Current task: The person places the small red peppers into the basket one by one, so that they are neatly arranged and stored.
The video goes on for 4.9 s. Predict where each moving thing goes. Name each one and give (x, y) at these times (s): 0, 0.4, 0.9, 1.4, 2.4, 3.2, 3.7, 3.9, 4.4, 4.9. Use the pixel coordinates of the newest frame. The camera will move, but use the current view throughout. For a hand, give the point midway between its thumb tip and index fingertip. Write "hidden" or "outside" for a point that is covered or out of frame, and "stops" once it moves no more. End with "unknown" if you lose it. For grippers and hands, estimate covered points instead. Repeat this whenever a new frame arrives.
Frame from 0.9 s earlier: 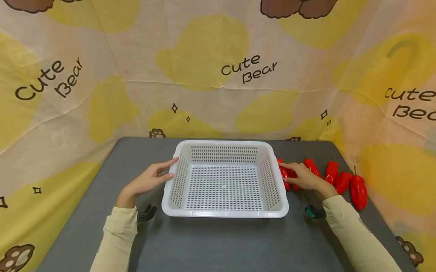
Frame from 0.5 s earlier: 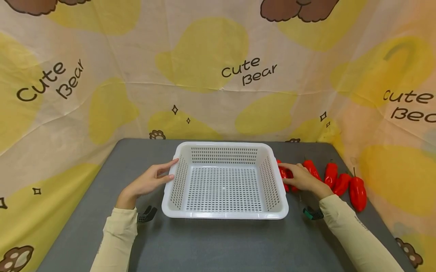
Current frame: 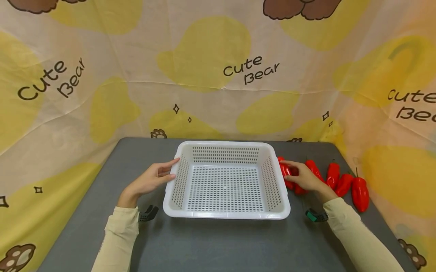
small red pepper: (286, 173) (291, 164) (296, 156) (298, 150) (282, 145) (268, 150) (260, 151) (257, 152) (239, 149) (216, 159)
right hand: (280, 169) (288, 160) (293, 152) (294, 145) (280, 138) (263, 143) (253, 144) (249, 145) (232, 142) (210, 152)

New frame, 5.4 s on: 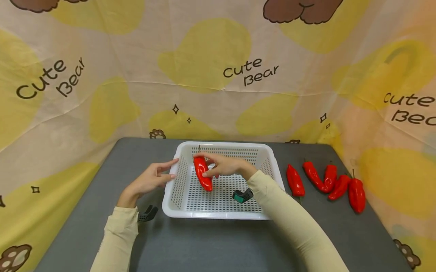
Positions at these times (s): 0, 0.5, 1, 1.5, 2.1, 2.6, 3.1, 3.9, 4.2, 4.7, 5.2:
small red pepper: (202, 173) (199, 179) (196, 185) (192, 183) stops
right hand: (195, 168) (193, 171) (190, 175) (191, 174) (193, 172) (195, 171) (196, 166) (215, 154) (228, 151) (250, 149) (266, 150)

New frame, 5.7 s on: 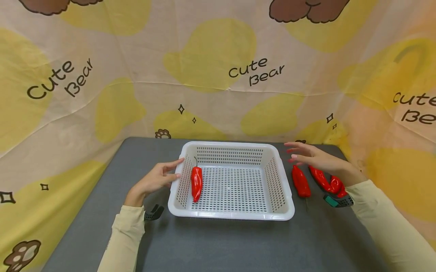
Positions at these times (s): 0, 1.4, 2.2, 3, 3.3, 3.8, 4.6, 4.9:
small red pepper: (300, 181) (302, 181) (300, 186) (301, 181) (304, 184) (308, 176) (289, 146) (266, 138)
right hand: (287, 153) (295, 178) (294, 177) (308, 178) (302, 178) (299, 173) (282, 143) (260, 136)

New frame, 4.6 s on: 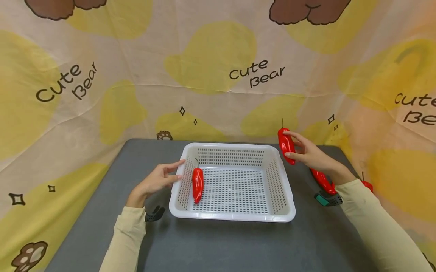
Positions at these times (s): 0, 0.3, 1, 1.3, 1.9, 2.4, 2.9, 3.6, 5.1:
small red pepper: (287, 146) (264, 138) (227, 140) (221, 145) (214, 165) (215, 178) (212, 184) (208, 185) (208, 184)
right hand: (283, 144) (261, 137) (224, 137) (216, 142) (209, 163) (209, 176) (208, 181) (206, 181) (212, 171)

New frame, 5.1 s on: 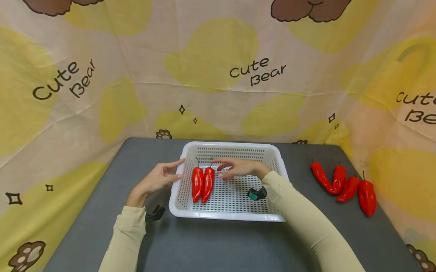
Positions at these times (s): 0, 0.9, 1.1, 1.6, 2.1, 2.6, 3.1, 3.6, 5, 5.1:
right hand: (212, 170) (218, 151) (225, 145) (258, 135) (287, 139) (307, 150) (320, 158) (320, 168) (309, 175) (309, 175)

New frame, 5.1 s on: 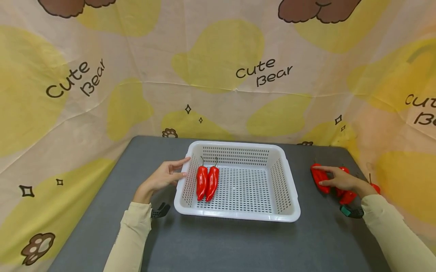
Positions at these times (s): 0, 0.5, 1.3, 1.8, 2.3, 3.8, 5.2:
small red pepper: (320, 178) (320, 173) (319, 165) (314, 160) (307, 157) (273, 153) (237, 160)
right hand: (313, 176) (314, 170) (312, 162) (308, 158) (302, 156) (267, 152) (231, 158)

